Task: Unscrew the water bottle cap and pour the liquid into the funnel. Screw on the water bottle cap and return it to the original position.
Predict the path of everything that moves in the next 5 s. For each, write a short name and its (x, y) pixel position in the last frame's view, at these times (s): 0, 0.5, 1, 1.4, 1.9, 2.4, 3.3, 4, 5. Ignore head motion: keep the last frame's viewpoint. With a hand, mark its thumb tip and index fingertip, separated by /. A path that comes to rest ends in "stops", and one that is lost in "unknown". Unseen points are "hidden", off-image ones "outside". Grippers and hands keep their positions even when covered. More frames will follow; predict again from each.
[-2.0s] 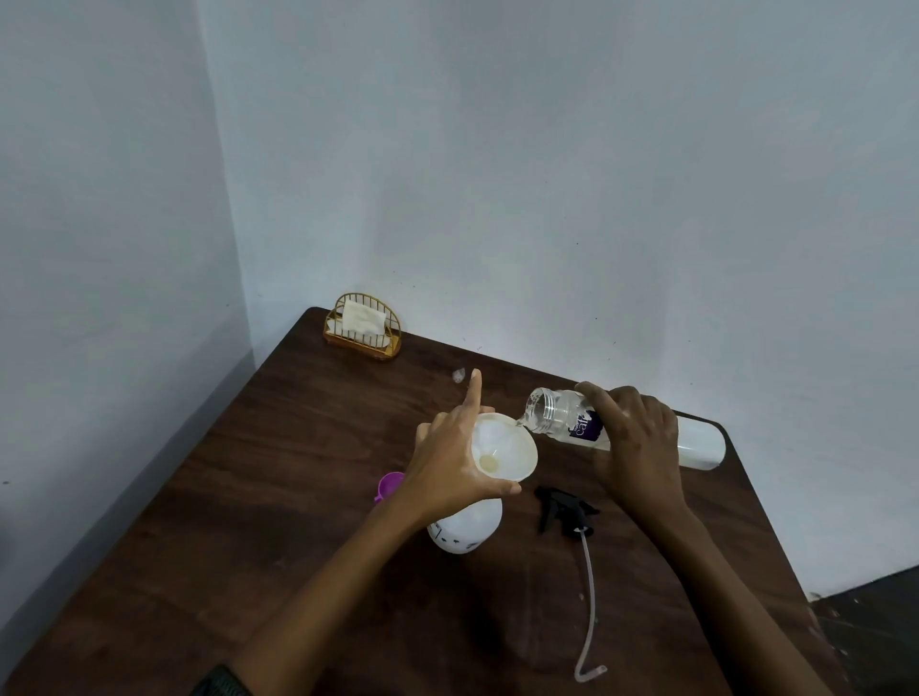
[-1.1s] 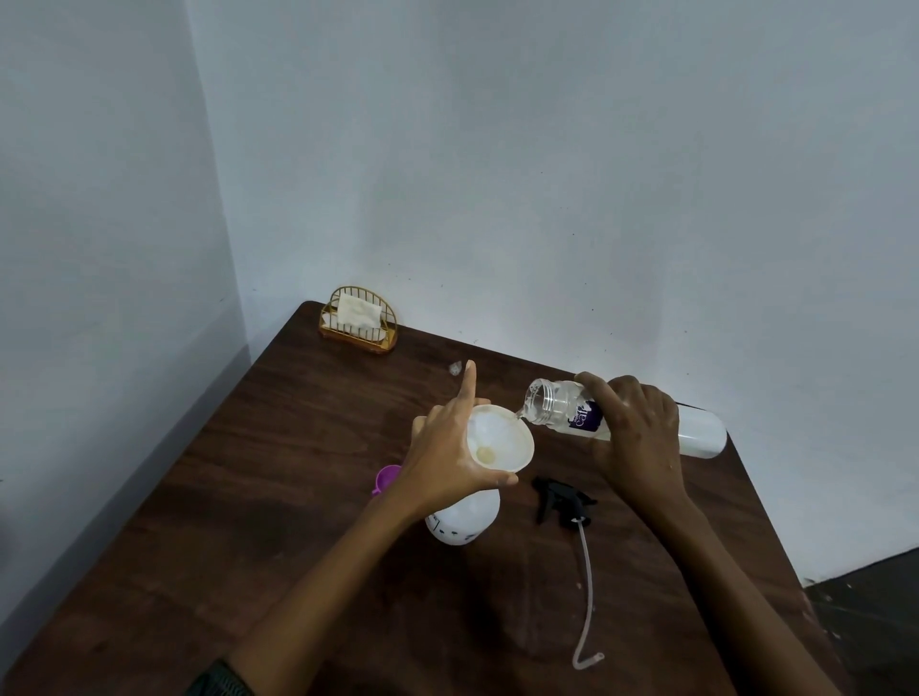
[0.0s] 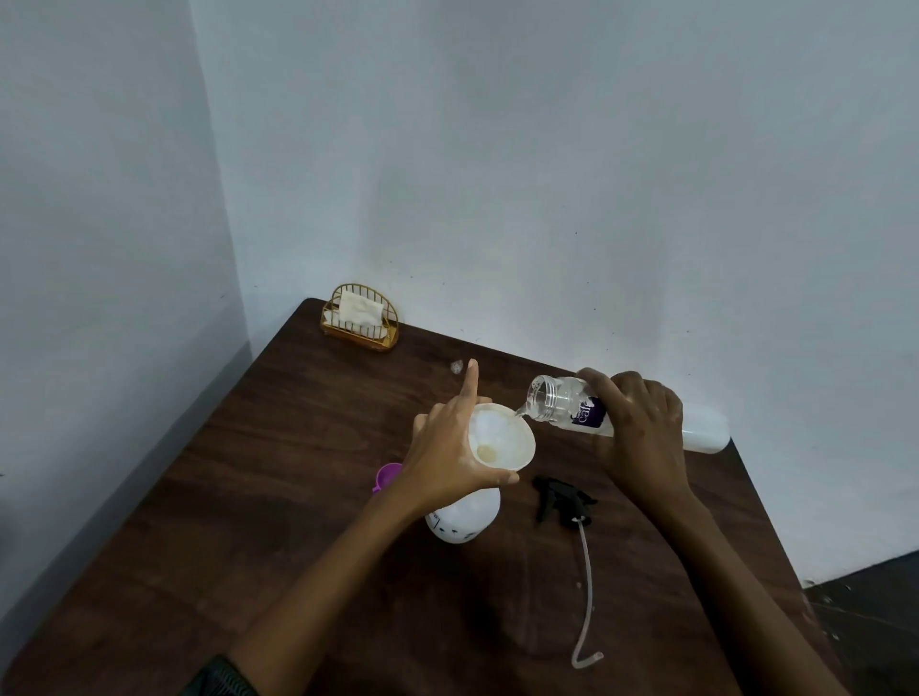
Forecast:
clear water bottle: (625, 413) (626, 411) (626, 412) (626, 412) (623, 414) (607, 429) (609, 437) (614, 431) (604, 421)
purple bottle cap: (388, 475) (388, 475) (388, 475) (388, 475) (388, 475) (388, 475) (399, 482) (447, 319) (603, 324)
left hand: (522, 472)/(471, 353) (521, 473)/(470, 354) (520, 473)/(469, 354) (520, 473)/(470, 355) (520, 472)/(474, 353) (525, 473)/(481, 357) (404, 522)/(410, 455) (469, 328)/(447, 293) (601, 343)/(586, 302)
right hand: (611, 433)/(588, 375) (610, 431)/(590, 374) (611, 432)/(590, 375) (609, 430)/(589, 374) (606, 430)/(585, 374) (577, 447)/(566, 388) (586, 427)/(602, 386) (584, 429)/(604, 381) (555, 402)/(596, 349)

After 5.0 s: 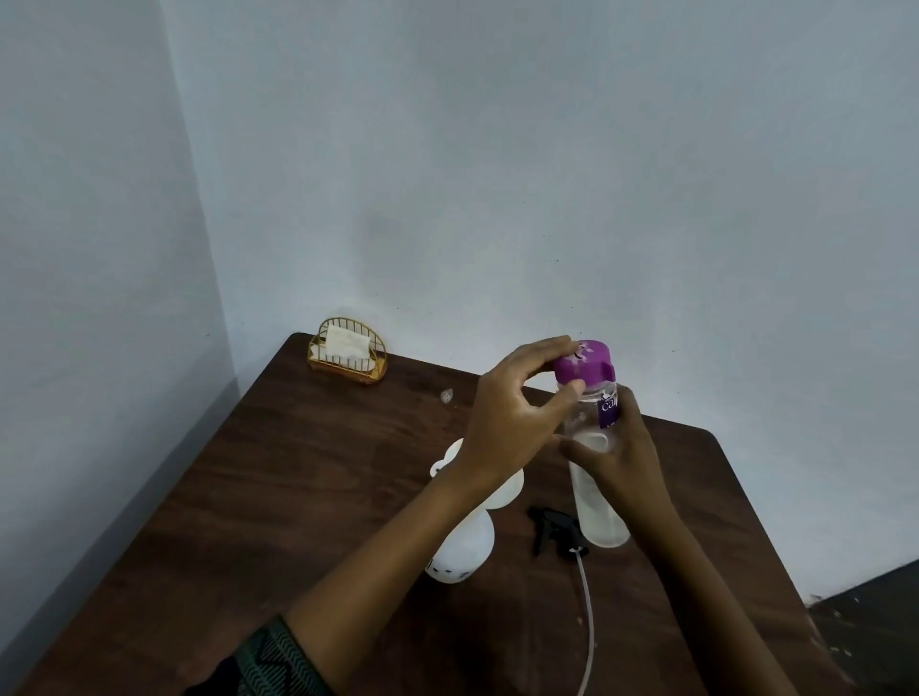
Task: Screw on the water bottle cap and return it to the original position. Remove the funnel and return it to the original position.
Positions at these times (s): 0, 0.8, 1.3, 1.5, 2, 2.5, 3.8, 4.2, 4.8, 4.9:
clear water bottle: (593, 456) (595, 423) (600, 433) (604, 433) (572, 418) (471, 348) (420, 338) stops
purple bottle cap: (584, 363) (574, 328) (572, 337) (571, 336) (563, 333) (487, 297) (429, 293) stops
white funnel: (495, 484) (495, 484) (495, 484) (495, 484) (495, 484) (495, 484) (495, 484) (478, 472) stops
left hand: (585, 379)/(568, 337) (621, 332)/(580, 295) (606, 354)/(595, 318) (607, 354)/(594, 316) (600, 351)/(584, 312) (369, 456)/(352, 412) (369, 468)/(352, 418) (430, 462)/(434, 463) (438, 466)/(442, 460) (438, 469)/(443, 462)
right hand: (543, 437)/(581, 382) (541, 401)/(578, 341) (549, 415)/(574, 340) (554, 416)/(576, 338) (528, 416)/(557, 340) (461, 350)/(481, 313) (547, 459)/(543, 459) (516, 464)/(507, 449) (521, 469)/(512, 454) (519, 472)/(508, 457)

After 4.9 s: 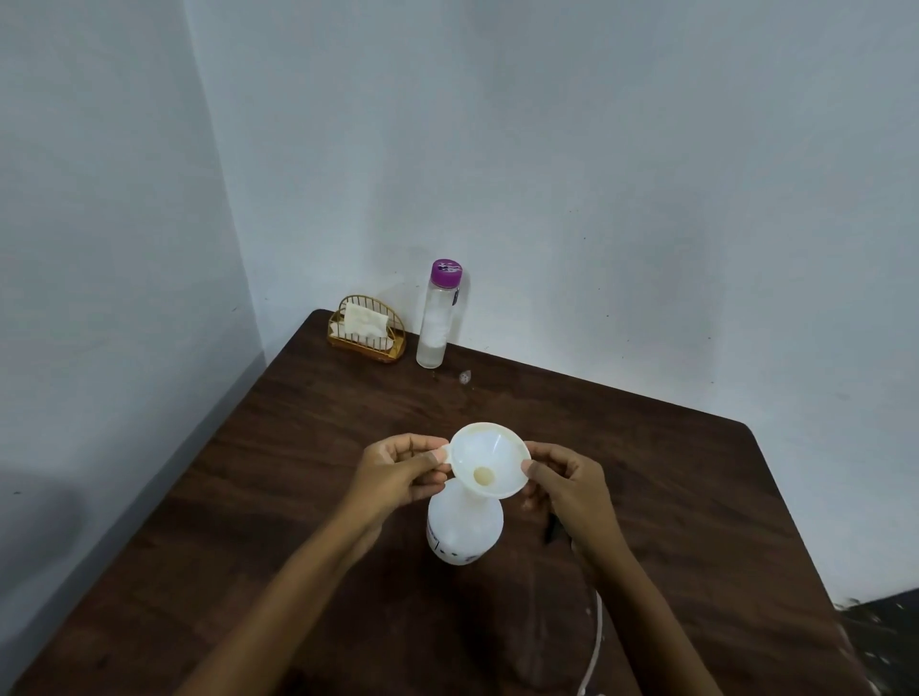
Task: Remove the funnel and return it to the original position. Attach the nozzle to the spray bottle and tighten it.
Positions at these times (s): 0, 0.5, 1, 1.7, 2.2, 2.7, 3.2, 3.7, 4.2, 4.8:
white funnel: (488, 461) (489, 459) (487, 457) (490, 450) (517, 369) (469, 362) (460, 363) stops
black spray nozzle with tube: (554, 524) (554, 524) (554, 524) (554, 524) (554, 524) (554, 524) (554, 524) (554, 524) (574, 478) (655, 340)
left hand: (442, 453)/(447, 446) (444, 454)/(452, 448) (440, 450)/(448, 443) (443, 444)/(452, 436) (413, 433)/(401, 408) (407, 466)/(400, 403) (407, 467)/(399, 405) (413, 443)/(397, 420) (442, 451)/(453, 437) (481, 434)/(482, 448)
right hand: (525, 460)/(515, 444) (527, 459)/(511, 442) (525, 454)/(511, 436) (528, 448)/(511, 441) (540, 390)/(535, 382) (488, 374)/(485, 368) (505, 387)/(506, 379) (615, 520)/(614, 517) (578, 492)/(596, 485) (626, 345)/(631, 333)

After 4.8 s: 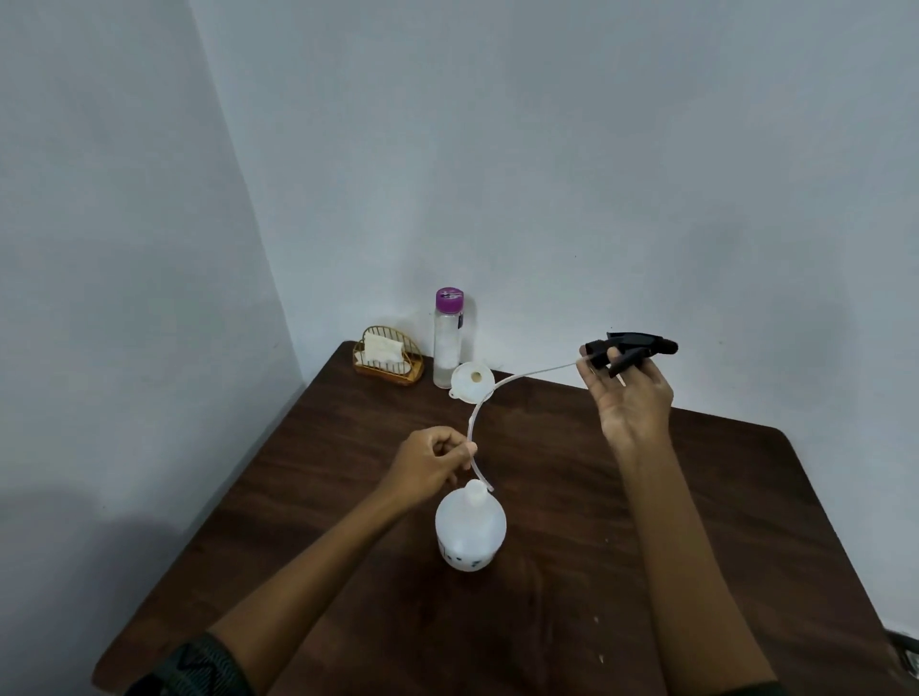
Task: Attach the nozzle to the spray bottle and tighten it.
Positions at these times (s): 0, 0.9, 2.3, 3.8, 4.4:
black spray nozzle with tube: (629, 349) (603, 391) (479, 499) stops
left hand: (472, 444)/(472, 456) (479, 478)/(478, 450) (468, 501)/(477, 473) (461, 503)/(478, 482) (465, 506)/(481, 488)
right hand: (602, 355)/(606, 343) (579, 390)/(583, 367) (457, 489)/(483, 446) (462, 496)/(487, 440) (466, 508)/(470, 481)

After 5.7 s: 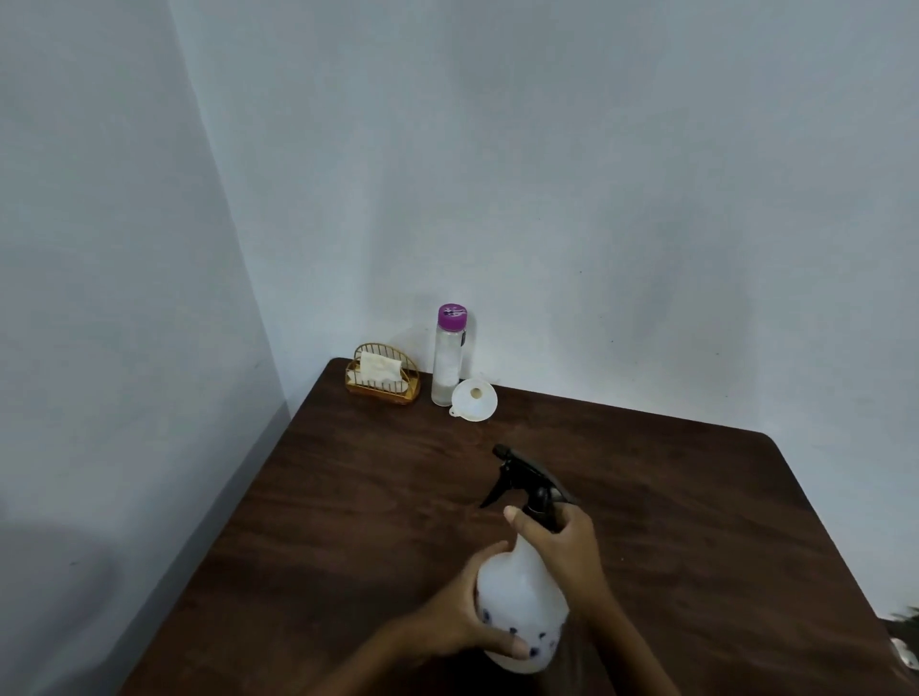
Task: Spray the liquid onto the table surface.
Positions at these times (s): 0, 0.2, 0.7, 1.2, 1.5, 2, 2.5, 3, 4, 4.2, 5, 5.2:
white spray bottle: (521, 606) (563, 646) outside outside outside outside outside (572, 670) (558, 651) (564, 651) (613, 691) (617, 688)
black spray nozzle with tube: (528, 481) (562, 498) (592, 577) (619, 588) (621, 583) (645, 578) (614, 564) (567, 535) (557, 513) (557, 514) (578, 551) (572, 554)
left hand: (530, 641)/(518, 543) (559, 673)/(585, 607) (513, 634)/(513, 606) (412, 610)/(387, 517) (411, 615)/(386, 518) (411, 618)/(386, 521) (411, 615)/(385, 518) (524, 517)/(537, 493) (535, 489)/(537, 486) (526, 497)/(531, 478) (433, 622)/(414, 522) (433, 622)/(415, 522)
right hand: (504, 512)/(516, 516) (544, 516)/(527, 493) (575, 570)/(566, 581) (603, 590)/(594, 607) (604, 596)/(584, 591) (627, 584)/(615, 580) (600, 582)/(587, 576) (552, 558)/(527, 546) (544, 538)/(513, 526) (536, 530)/(516, 525) (563, 523)/(554, 556) (558, 526)/(546, 566)

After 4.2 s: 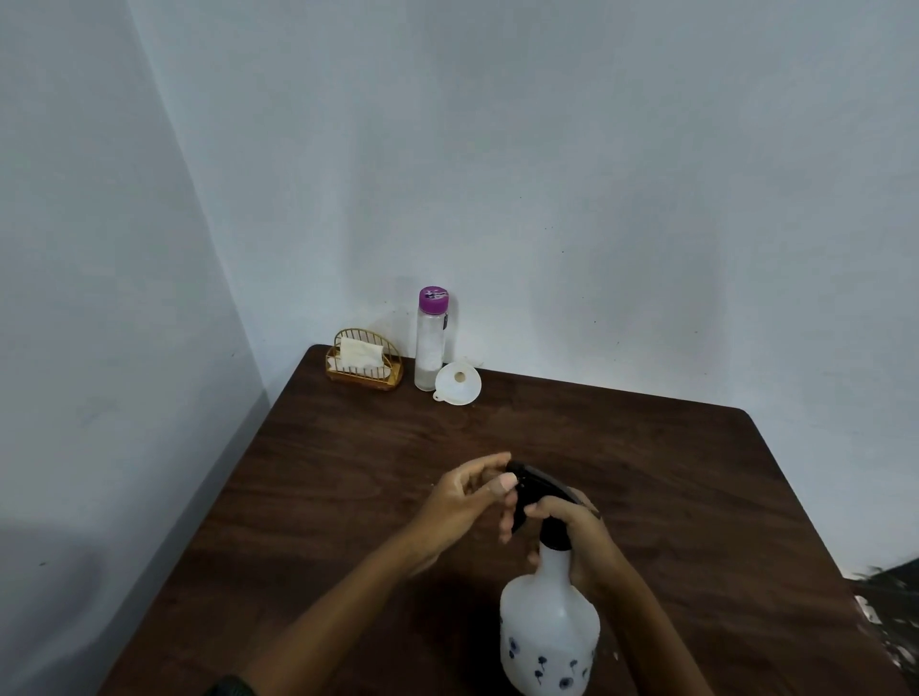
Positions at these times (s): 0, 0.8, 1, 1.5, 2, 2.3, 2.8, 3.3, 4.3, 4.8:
white spray bottle: (550, 626) (598, 661) (601, 657) (541, 585) (523, 543) (527, 553) (516, 542) (514, 537) (489, 554) (488, 544)
black spray nozzle with tube: (541, 492) (563, 528) (557, 531) (572, 463) (548, 431) (543, 430) (526, 411) (526, 404) (622, 305) (605, 315)
left hand: (510, 477)/(515, 458) (420, 604)/(399, 506) (421, 603)/(400, 506) (542, 613)/(533, 518) (555, 567)/(526, 497) (534, 578)/(531, 507) (526, 562)/(523, 493) (522, 556)/(520, 488) (500, 578)/(499, 511) (501, 570)/(497, 502)
right hand: (521, 509)/(501, 505) (547, 501)/(539, 533) (543, 505)/(532, 544) (545, 452)/(536, 468) (527, 461)/(536, 457) (543, 455)/(523, 461) (541, 464)/(526, 443) (543, 448)/(523, 428) (627, 346)/(612, 327) (606, 357)/(590, 336)

